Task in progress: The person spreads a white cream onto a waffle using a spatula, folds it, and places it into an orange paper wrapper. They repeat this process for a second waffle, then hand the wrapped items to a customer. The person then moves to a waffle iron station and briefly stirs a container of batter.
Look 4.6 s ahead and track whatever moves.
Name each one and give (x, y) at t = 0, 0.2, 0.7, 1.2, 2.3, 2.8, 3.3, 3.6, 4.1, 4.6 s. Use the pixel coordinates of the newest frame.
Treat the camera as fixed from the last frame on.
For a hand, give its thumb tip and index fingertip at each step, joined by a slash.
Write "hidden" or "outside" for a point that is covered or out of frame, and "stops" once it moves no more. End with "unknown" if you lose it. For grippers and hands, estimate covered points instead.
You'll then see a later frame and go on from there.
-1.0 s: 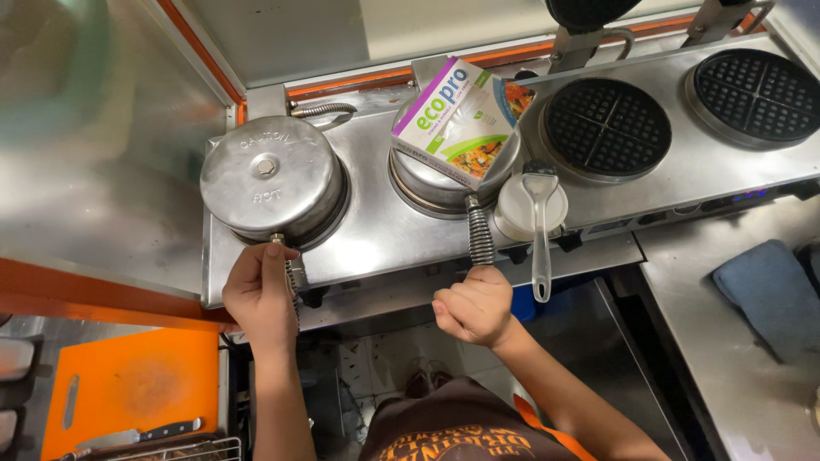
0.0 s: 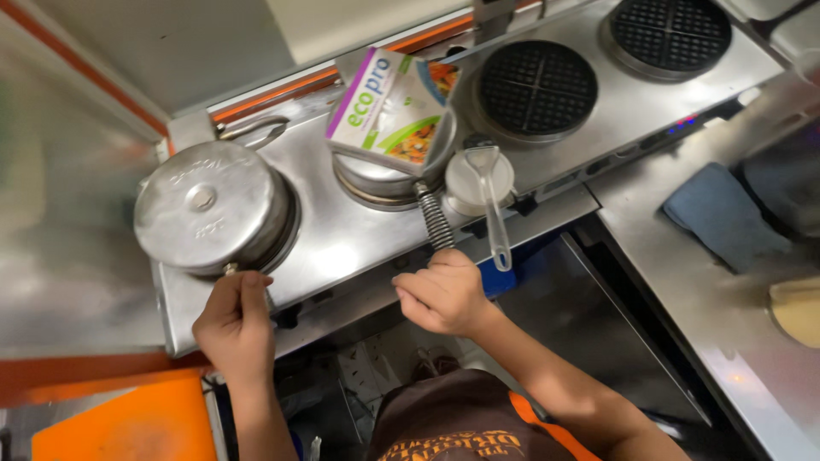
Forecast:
clear plastic batter pitcher with white ladle: (801, 311) (801, 311) (801, 311) (801, 311) outside outside (810, 309) stops
left hand: (250, 275)/(263, 278) (238, 271)/(248, 273) (387, 341)/(393, 342) (460, 370)/(460, 371) (801, 424)/(774, 390) outside/(799, 398) (778, 378)/(783, 341) outside outside outside
right hand: (401, 286)/(397, 284) (413, 308)/(408, 306) (447, 337)/(469, 342) (465, 379)/(467, 369) outside outside outside outside outside outside

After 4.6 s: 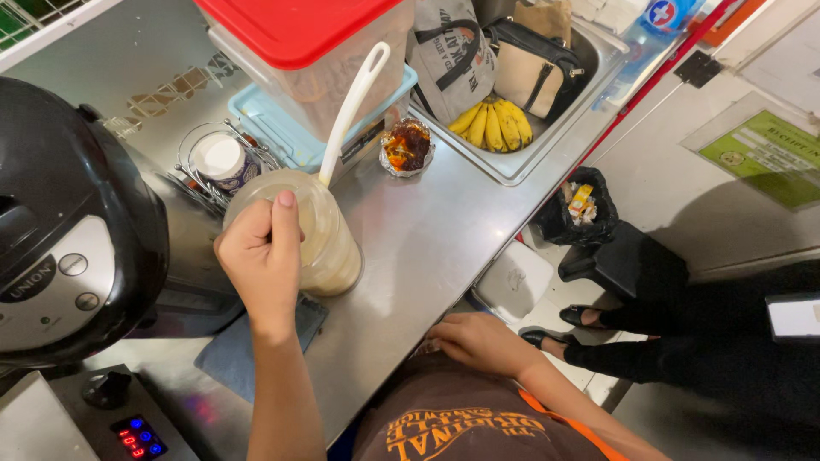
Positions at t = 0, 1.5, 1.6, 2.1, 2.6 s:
left hand: (285, 193)/(286, 238) (292, 324)/(314, 347) (309, 319)/(328, 344) (447, 321)/(435, 346) (561, 403)/(537, 407)
right hand: (441, 346)/(429, 336) (423, 200)/(424, 197) (429, 204)/(433, 200) (604, 271)/(615, 244) outside

